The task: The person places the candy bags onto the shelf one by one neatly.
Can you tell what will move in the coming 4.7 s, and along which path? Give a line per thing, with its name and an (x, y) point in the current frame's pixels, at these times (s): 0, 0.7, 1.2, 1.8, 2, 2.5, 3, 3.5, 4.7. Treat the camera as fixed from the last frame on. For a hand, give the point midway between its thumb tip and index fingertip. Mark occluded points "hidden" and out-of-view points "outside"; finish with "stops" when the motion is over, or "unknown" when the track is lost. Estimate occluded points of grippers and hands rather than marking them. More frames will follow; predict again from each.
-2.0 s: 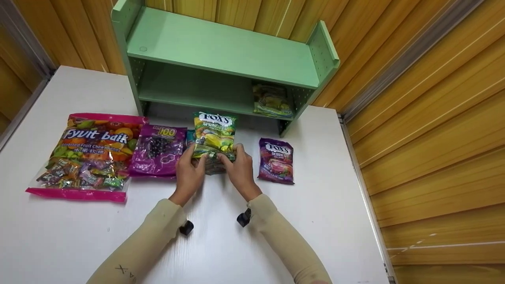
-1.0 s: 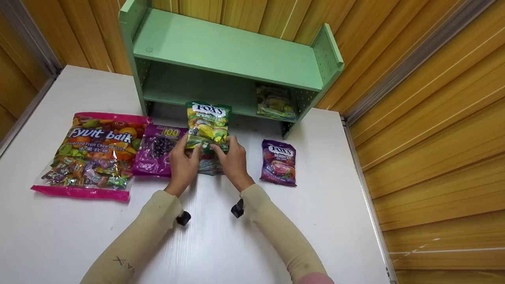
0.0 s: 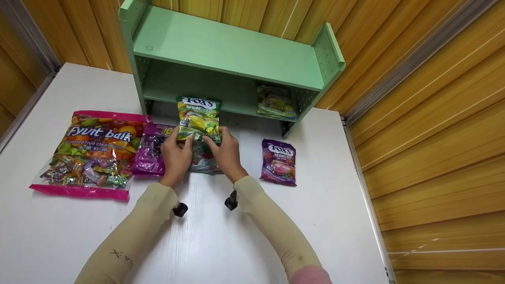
green and yellow Fox's candy bag: (199, 120) (181, 112) (174, 106) (172, 100) (173, 100) (177, 94) (177, 91) (177, 91) (171, 86)
left hand: (190, 131) (174, 122) (168, 116) (166, 109) (167, 109) (171, 103) (165, 101) (181, 108) (180, 106)
right hand: (212, 135) (205, 131) (208, 136) (220, 144) (223, 148) (230, 153) (233, 156) (233, 158) (228, 164)

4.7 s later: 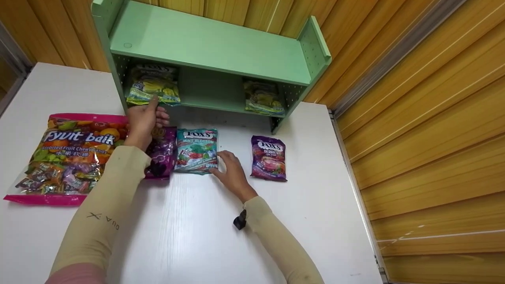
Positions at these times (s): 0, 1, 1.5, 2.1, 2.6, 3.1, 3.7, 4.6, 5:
teal Fox's mint candy bag: (196, 151) (196, 150) (200, 151) (204, 151) (210, 151) (215, 152) (216, 151) (218, 146) (219, 143)
left hand: (164, 106) (163, 103) (173, 113) (187, 126) (196, 132) (205, 145) (208, 165) (212, 157) (211, 154)
right hand: (217, 163) (204, 162) unknown

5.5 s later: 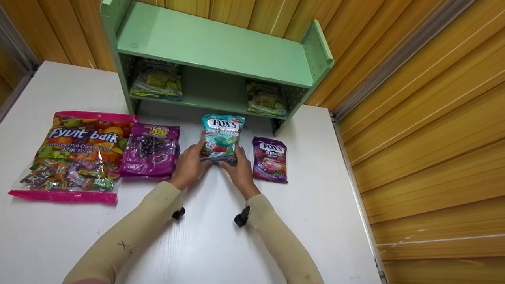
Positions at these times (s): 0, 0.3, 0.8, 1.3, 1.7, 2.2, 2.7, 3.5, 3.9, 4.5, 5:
teal Fox's mint candy bag: (222, 138) (221, 137) (220, 130) (218, 123) (219, 118) (220, 113) (220, 108) (219, 105) (219, 102) (218, 101) (218, 98)
left hand: (212, 150) (211, 150) (209, 144) (209, 135) (209, 130) (210, 123) (212, 116) (212, 111) (209, 110) (205, 119) (210, 124)
right hand: (230, 153) (230, 152) (231, 147) (232, 139) (233, 133) (235, 126) (236, 116) (232, 116) (235, 115) (236, 122) (230, 125)

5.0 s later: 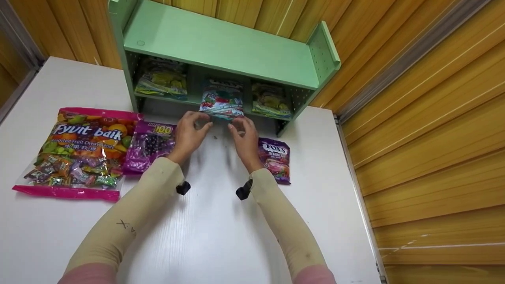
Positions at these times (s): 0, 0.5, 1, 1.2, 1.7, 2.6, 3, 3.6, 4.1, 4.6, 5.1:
left hand: (215, 124) (214, 119) (215, 117) (215, 116) (215, 114) (216, 115) (213, 122) (191, 132) (163, 136) (150, 140) (152, 144)
right hand: (234, 125) (233, 121) (231, 119) (230, 119) (228, 117) (228, 117) (222, 124) (203, 140) (189, 150) (180, 155) (180, 160)

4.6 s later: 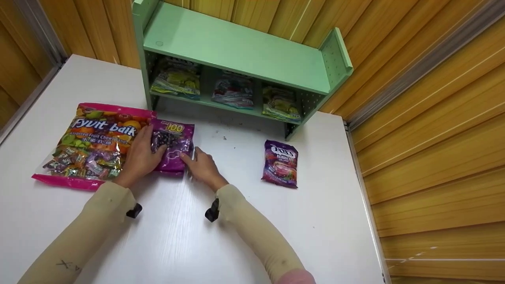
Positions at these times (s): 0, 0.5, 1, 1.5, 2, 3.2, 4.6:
purple Lot 100 candy bag: (170, 147) (173, 146) (183, 147) (195, 149) (207, 152) (216, 153) (216, 153)
left hand: (162, 137) (164, 141) (175, 144) (188, 147) (199, 149) (202, 154) (204, 155)
right hand: (190, 153) (190, 158) (202, 155) (216, 155) (228, 156) (238, 157) (228, 165)

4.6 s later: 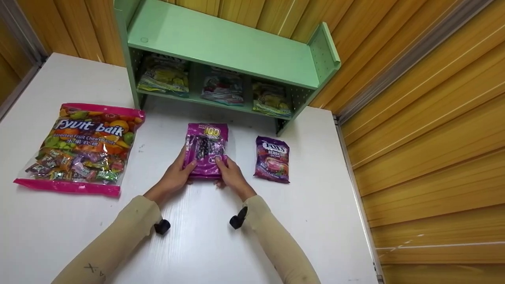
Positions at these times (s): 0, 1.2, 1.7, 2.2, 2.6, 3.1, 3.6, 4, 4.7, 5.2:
purple Lot 100 candy bag: (207, 151) (210, 143) (214, 138) (217, 132) (219, 128) (223, 121) (228, 114) (233, 103) (237, 87) (237, 79)
right hand: (220, 163) (225, 158) (229, 153) (231, 151) (234, 148) (237, 143) (242, 139) (246, 128) (251, 113) (251, 101)

